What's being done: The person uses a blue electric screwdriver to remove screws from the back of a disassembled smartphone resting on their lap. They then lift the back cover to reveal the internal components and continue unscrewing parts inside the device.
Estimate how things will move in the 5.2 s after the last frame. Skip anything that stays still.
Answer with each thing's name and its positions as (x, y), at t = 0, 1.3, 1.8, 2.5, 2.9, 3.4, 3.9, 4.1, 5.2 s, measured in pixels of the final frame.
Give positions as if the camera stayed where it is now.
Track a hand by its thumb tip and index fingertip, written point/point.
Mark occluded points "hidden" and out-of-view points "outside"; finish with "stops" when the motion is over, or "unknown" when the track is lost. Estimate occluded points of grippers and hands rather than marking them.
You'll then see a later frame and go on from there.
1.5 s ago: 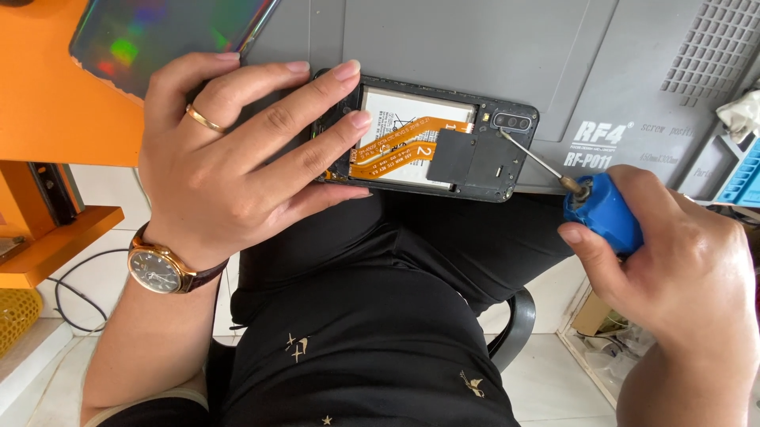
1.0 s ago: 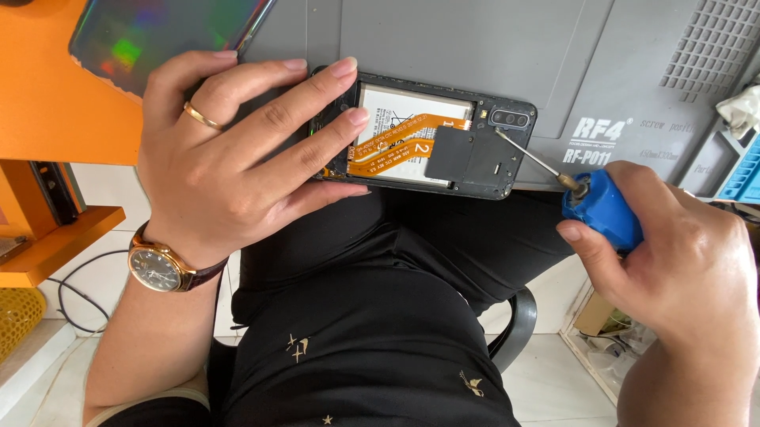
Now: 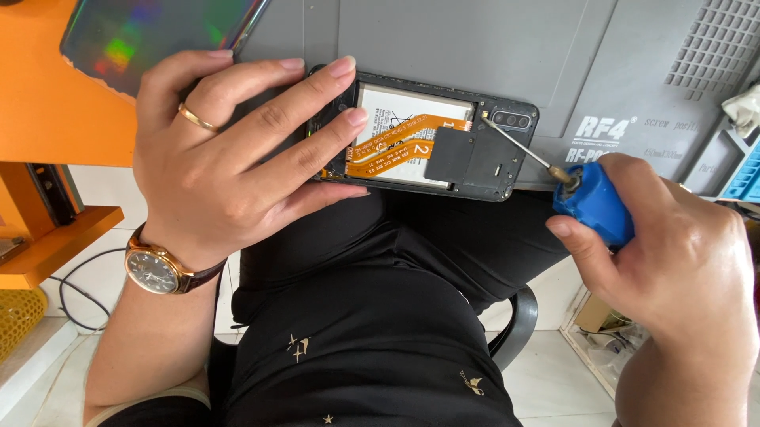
right hand: (558, 219)/(606, 179) (558, 224)/(604, 181) (558, 226)/(600, 185) (559, 225)/(604, 184) (557, 226)/(603, 187) (555, 224)/(602, 183) (552, 229)/(597, 185) (555, 229)/(597, 190) (554, 225)/(607, 198)

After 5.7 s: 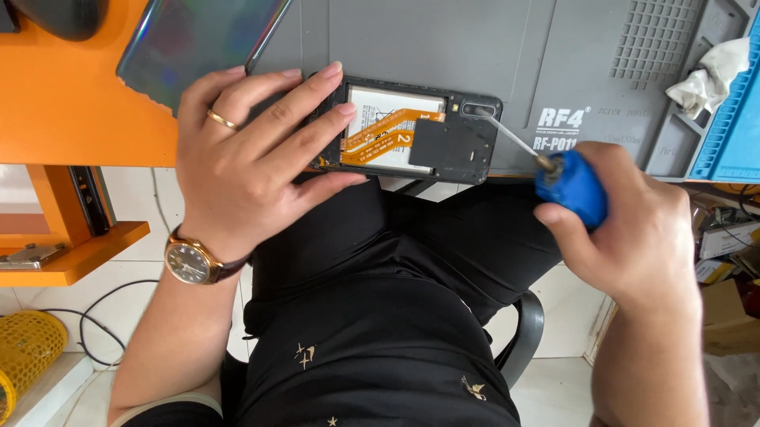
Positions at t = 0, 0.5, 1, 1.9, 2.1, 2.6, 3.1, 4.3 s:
blue electric screwdriver: (570, 187) (448, 333) (378, 357) (512, 261) (527, 265) (552, 270) (612, 219) (631, 185)
left hand: (370, 176)/(352, 107) (400, 357)/(431, 332) (253, 338)/(233, 349) (360, 228)/(336, 249) (384, 196)/(404, 193) (400, 197)/(379, 226) (467, 282)/(474, 253) (399, 157)/(399, 128)
right hand: (540, 215)/(573, 166) (431, 377)/(435, 291) (386, 395)/(364, 314) (507, 285)/(504, 243) (519, 290)/(518, 244) (541, 296)/(541, 245) (576, 227)/(614, 187) (582, 194)/(617, 164)

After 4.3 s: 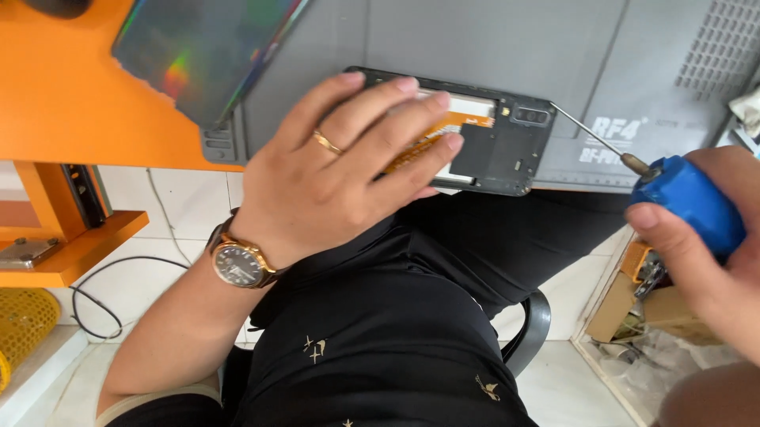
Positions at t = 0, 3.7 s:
opened black smartphone: (445, 133) (415, 122)
left hand: (448, 173)/(449, 136) (461, 247)/(510, 239)

